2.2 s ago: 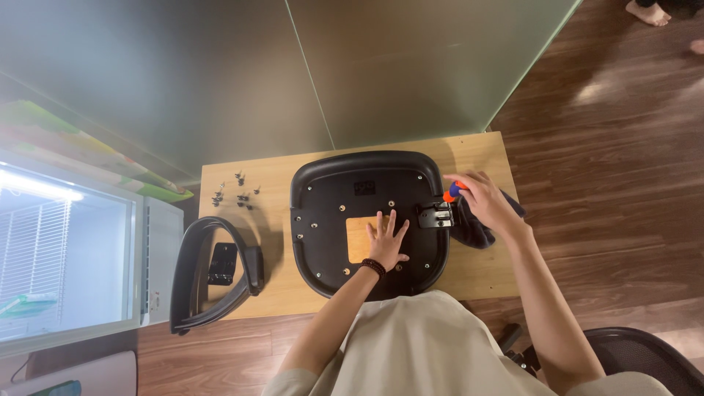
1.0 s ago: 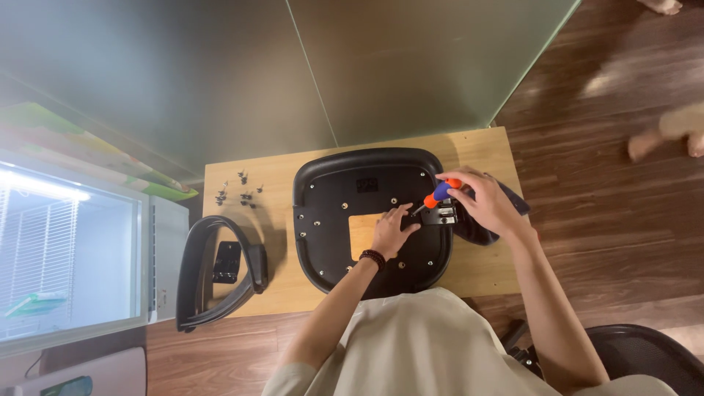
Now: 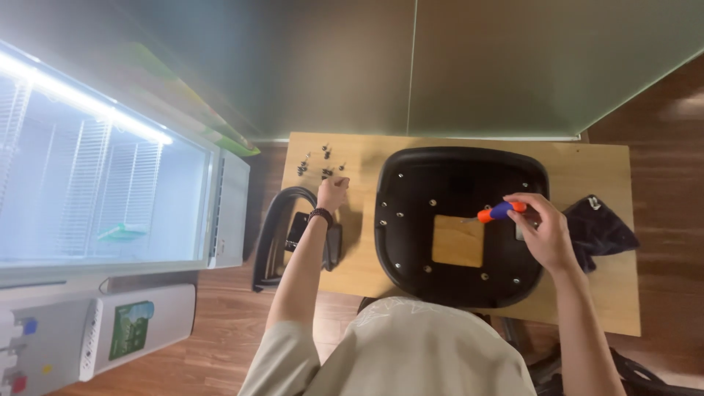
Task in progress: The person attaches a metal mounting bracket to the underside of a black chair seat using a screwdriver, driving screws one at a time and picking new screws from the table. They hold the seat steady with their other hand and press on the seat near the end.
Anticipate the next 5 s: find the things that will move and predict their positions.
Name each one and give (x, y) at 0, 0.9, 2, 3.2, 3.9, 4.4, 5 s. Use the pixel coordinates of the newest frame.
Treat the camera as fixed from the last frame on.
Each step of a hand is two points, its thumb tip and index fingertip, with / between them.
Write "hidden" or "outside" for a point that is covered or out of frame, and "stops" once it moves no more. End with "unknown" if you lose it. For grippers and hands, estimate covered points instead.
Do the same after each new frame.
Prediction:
orange and blue screwdriver: (494, 213) (485, 209) (520, 233) (559, 245) (560, 247) (556, 246) (551, 240)
left hand: (349, 181)/(348, 183) (349, 175)/(347, 170) (427, 227)/(433, 222) (467, 284)/(477, 247) stops
right hand: (510, 212)/(508, 198) (499, 211)/(501, 197) (529, 234)/(535, 220) (569, 243)/(577, 234) (568, 245)/(574, 235) (560, 245)/(567, 234) (557, 243)/(561, 225)

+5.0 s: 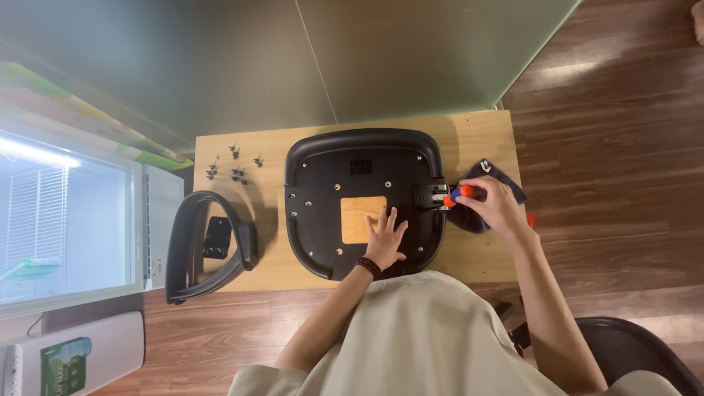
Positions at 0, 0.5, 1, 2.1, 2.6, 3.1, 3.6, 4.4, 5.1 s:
right hand: (458, 198)/(461, 181) (472, 183)/(483, 196) (472, 187)/(483, 190) (461, 200)/(447, 169) (459, 172)/(463, 156) (455, 200)/(446, 174) (459, 169)/(457, 163) (456, 196)/(458, 181) (467, 170)/(486, 149)

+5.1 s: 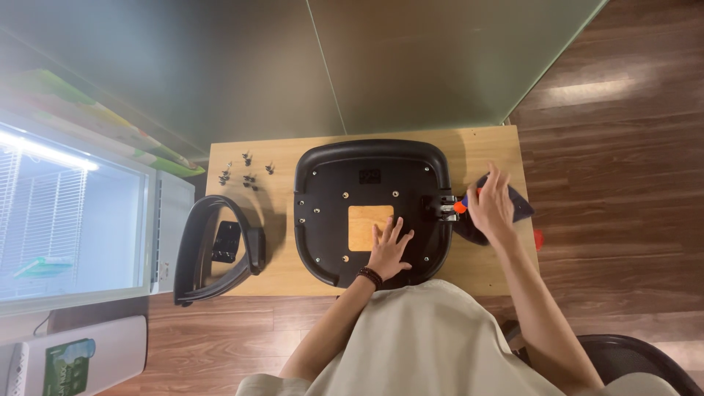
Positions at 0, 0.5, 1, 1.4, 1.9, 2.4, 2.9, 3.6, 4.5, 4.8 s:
right hand: (473, 181)/(492, 162) (468, 197)/(468, 181) (468, 188)/(476, 170) (463, 208)/(455, 185) (463, 188)/(473, 159) (457, 213)/(448, 193) (458, 207)/(448, 196) (460, 207)/(461, 176) (474, 207)/(486, 187) (468, 224)/(466, 205)

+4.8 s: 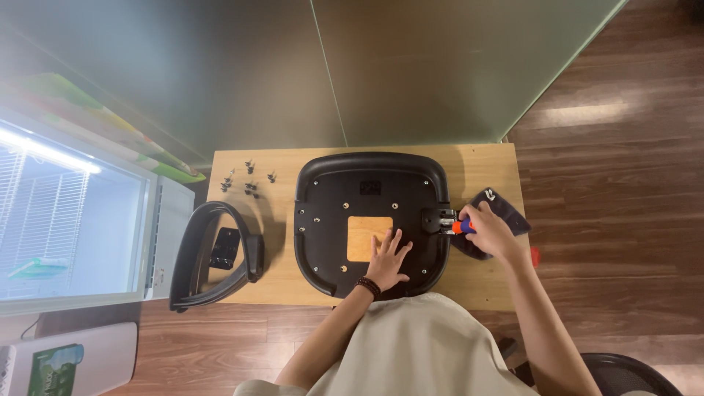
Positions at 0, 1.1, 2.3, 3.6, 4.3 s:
right hand: (466, 238)/(464, 218) (446, 219)/(446, 204) (439, 220)/(449, 203) (457, 217)/(455, 204) (466, 222)/(459, 200)

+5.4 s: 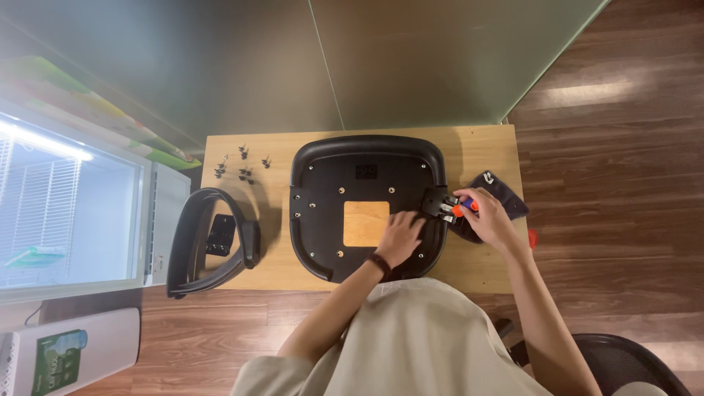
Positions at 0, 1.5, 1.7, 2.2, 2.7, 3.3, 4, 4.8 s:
orange and blue screwdriver: (462, 208) (494, 221) (476, 233) (455, 237) (452, 234) (375, 240) (374, 252) (356, 255)
black metal mounting bracket: (438, 205) (434, 202) (427, 205) (433, 208) (429, 209) (350, 212) (354, 218) (348, 225)
small black screw: hidden hidden hidden (417, 207) (371, 228) (295, 223) (281, 179) (284, 188)
left hand: (418, 245)/(419, 218) (430, 220)/(435, 208) (423, 221)/(426, 209) (421, 207)/(417, 205) (367, 222)/(371, 227) (292, 214)/(291, 215) (289, 182)/(287, 182) (290, 192)/(285, 183)
right hand: (461, 208)/(456, 193) (497, 213)/(499, 201) (481, 215)/(490, 201) (456, 221)/(457, 228) (460, 211)/(460, 210) (378, 213)/(380, 221) (385, 231)/(380, 241) (367, 234)/(366, 242)

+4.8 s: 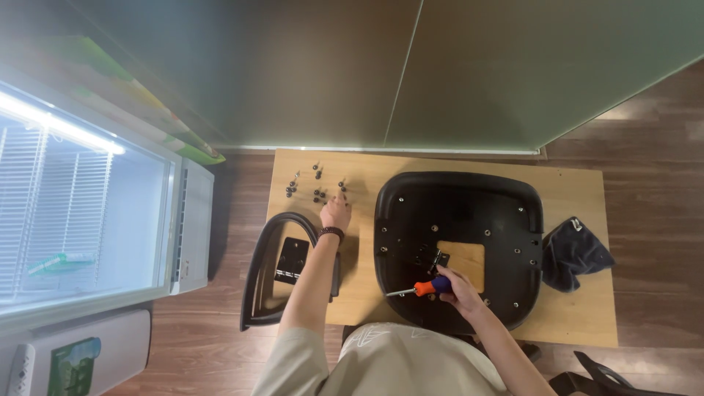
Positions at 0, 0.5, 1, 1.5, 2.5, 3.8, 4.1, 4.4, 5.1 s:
orange and blue screwdriver: (427, 287) (399, 293) (407, 279) (428, 260) (428, 253) (403, 258) (365, 252) (352, 245) (355, 240)
black metal mounting bracket: (432, 260) (395, 252) (255, 285) (290, 252) (287, 251) (289, 257) stops
left hand: (348, 205)/(343, 195) (393, 257)/(402, 259) (263, 293)/(258, 292) (277, 260)/(275, 257) (298, 268)/(266, 260) (392, 251)/(395, 243) (376, 249)/(373, 251) (357, 249)/(347, 240) (360, 254)/(352, 240)
right hand: (441, 266)/(437, 273) (412, 270)/(406, 269) (412, 260)/(405, 268) (437, 247)/(431, 255) (440, 245)/(437, 251) (429, 263)/(414, 256) (451, 266)/(440, 265) (444, 274)/(433, 272) (453, 262)/(441, 261)

